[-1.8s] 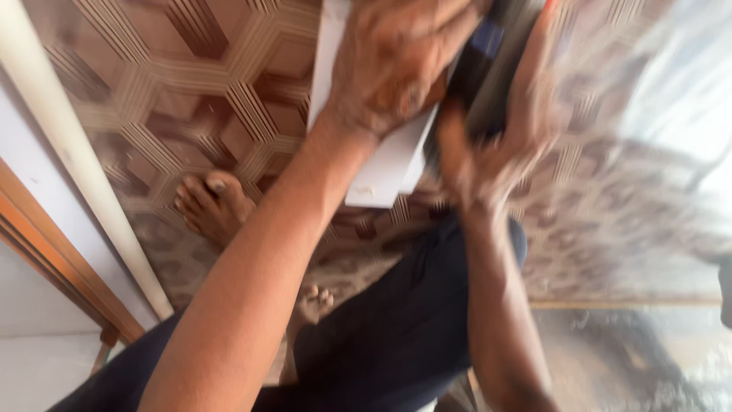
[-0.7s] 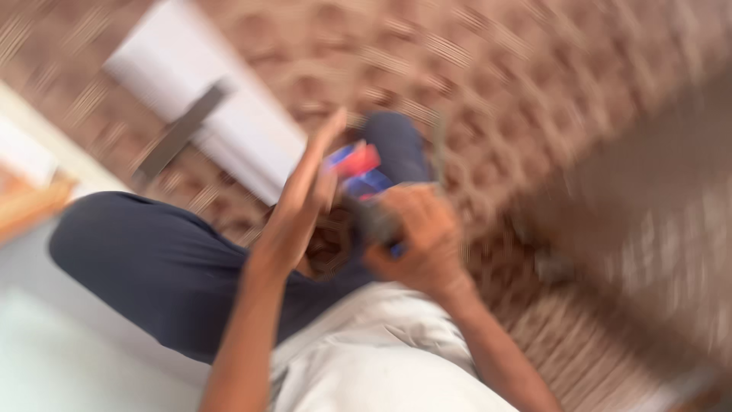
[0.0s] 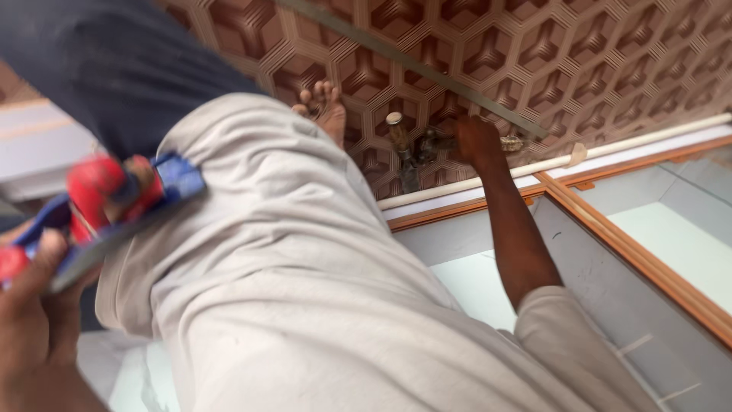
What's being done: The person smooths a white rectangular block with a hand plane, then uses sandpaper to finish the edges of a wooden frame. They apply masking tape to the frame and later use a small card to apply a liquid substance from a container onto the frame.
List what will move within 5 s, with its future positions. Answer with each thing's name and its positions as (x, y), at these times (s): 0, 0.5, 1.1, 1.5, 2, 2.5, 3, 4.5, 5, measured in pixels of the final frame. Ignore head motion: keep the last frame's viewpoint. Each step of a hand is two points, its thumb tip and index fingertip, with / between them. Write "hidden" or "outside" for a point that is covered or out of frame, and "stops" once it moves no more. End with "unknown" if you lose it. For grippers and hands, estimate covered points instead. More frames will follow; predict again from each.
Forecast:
blue and red hand plane: (103, 217) (126, 205) (99, 208) (104, 198) (124, 187) (136, 197) (144, 165) outside outside
wooden-handled chisel: (404, 154) (420, 140) (443, 121) (330, 93) (175, 147) (202, 146) (167, 40) outside hidden
left hand: (62, 255)/(59, 233) (61, 236)/(76, 223) (40, 215)/(62, 211) (55, 223)/(69, 223) (62, 214)/(74, 220) (78, 224)/(91, 227) (84, 211)/(104, 200) outside unknown
right hand: (447, 147)/(441, 119) (326, 131)/(329, 122) (428, 168)/(424, 149) (317, 132)/(342, 107) (185, 161)/(173, 118) (222, 157)/(209, 121) (182, 107)/(195, 83) outside outside

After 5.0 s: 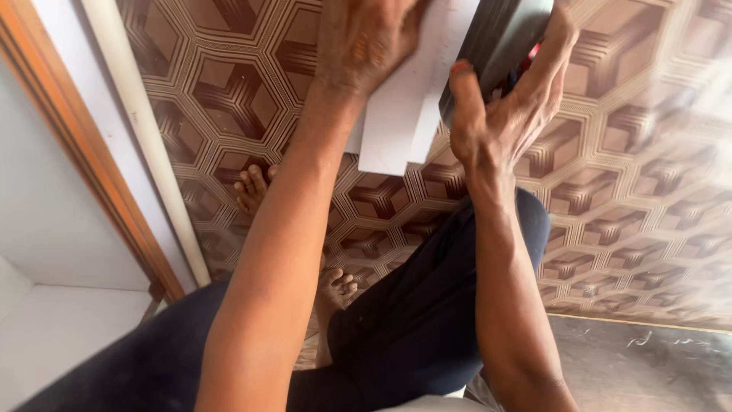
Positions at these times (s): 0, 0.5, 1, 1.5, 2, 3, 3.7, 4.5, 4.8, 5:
blue and red hand plane: (501, 51) (481, 21) (476, 18) outside outside (581, 30) stops
right hand: (463, 81)/(541, 27) (447, 72)/outside (456, 50)/outside (445, 39)/outside (458, 48)/outside (683, 135)/outside unknown

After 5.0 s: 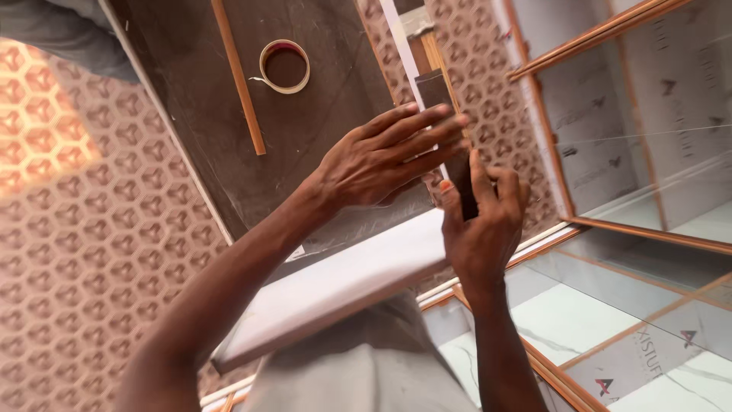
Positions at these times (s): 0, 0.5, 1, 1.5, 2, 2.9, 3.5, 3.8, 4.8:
dark brown laminate strip: (452, 154) (457, 144) (455, 133) (448, 127) (461, 140) (465, 139) (462, 135) (464, 136) (439, 120)
left hand: (428, 174)/(460, 143) (444, 149)/(465, 122) (461, 145)/(461, 116) (446, 114)/(456, 98) (450, 121)/(465, 93) (443, 55)/(427, 51) (432, 44)/(429, 51) (432, 42)/(430, 51) (460, 149)/(450, 140)
right hand: (445, 189)/(476, 157) (440, 154)/(471, 122) (440, 137)/(467, 108) (441, 135)/(462, 109) (466, 45)/(448, 36) (454, 14)/(438, 22) (447, 36)/(417, 34) (447, 32)/(418, 33) (399, 19)/(392, 15)

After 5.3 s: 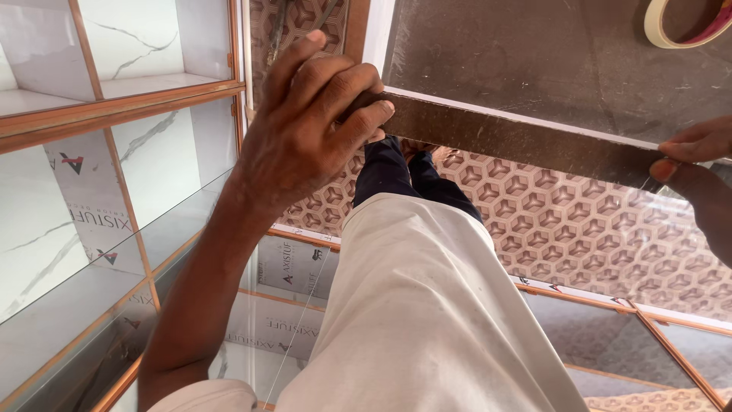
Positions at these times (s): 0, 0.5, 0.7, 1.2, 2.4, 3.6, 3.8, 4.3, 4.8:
dark brown laminate strip: (498, 136) (508, 139) (510, 139) (482, 133) outside hidden hidden outside outside
left hand: (381, 116)/(387, 110) (375, 117)/(375, 119) (382, 129)/(390, 110) (554, 195)/(590, 151) outside outside outside outside outside
right hand: (661, 167)/(678, 172) (645, 163)/(668, 164) (659, 165)/(689, 157) outside/(729, 148) outside outside outside outside outside

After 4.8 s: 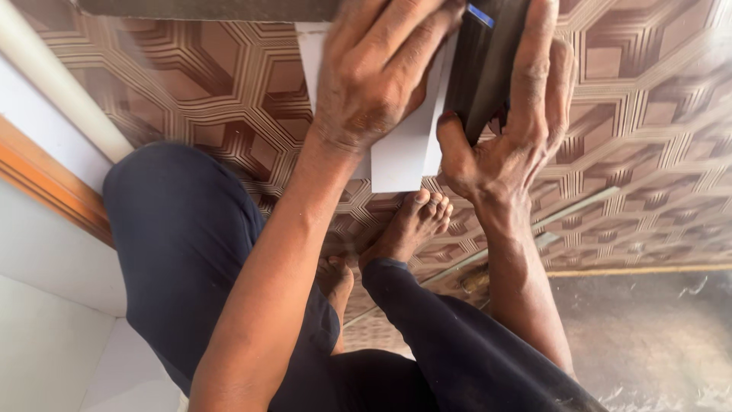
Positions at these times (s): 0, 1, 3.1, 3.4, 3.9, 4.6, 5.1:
blue and red hand plane: (486, 63) (488, 44) (539, 135) stops
dark brown laminate strip: (263, 8) (258, 14) hidden hidden hidden outside outside
right hand: (461, 118)/(548, 23) (490, 55)/outside outside unknown

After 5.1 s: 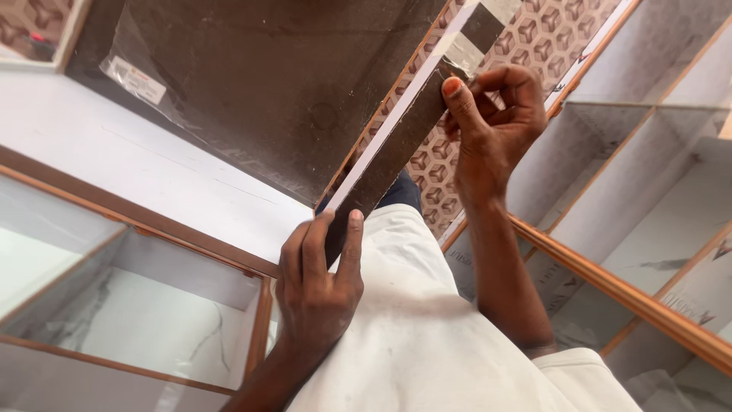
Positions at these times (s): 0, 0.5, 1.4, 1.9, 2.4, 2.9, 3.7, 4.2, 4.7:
dark brown laminate strip: (389, 160) (379, 180) (376, 184) (373, 183) (372, 188) (372, 189) (416, 84) (383, 169) (358, 205)
left hand: (340, 241)/(357, 216) (363, 221)/(370, 202) (436, 127)/(437, 94) (442, 116)/(441, 87) (444, 112)/(439, 85) (443, 112)/(439, 81) (324, 272)/(302, 275) (303, 280)/(299, 278) (299, 281)/(293, 283)
right hand: (456, 86)/(484, 85) (475, 73)/(488, 28) (463, 94)/(444, 57) (464, 76)/(454, 51) (469, 77)/(449, 54) (475, 74)/(443, 52) outside (484, 42)/(467, 17) (434, 120)/(407, 114)

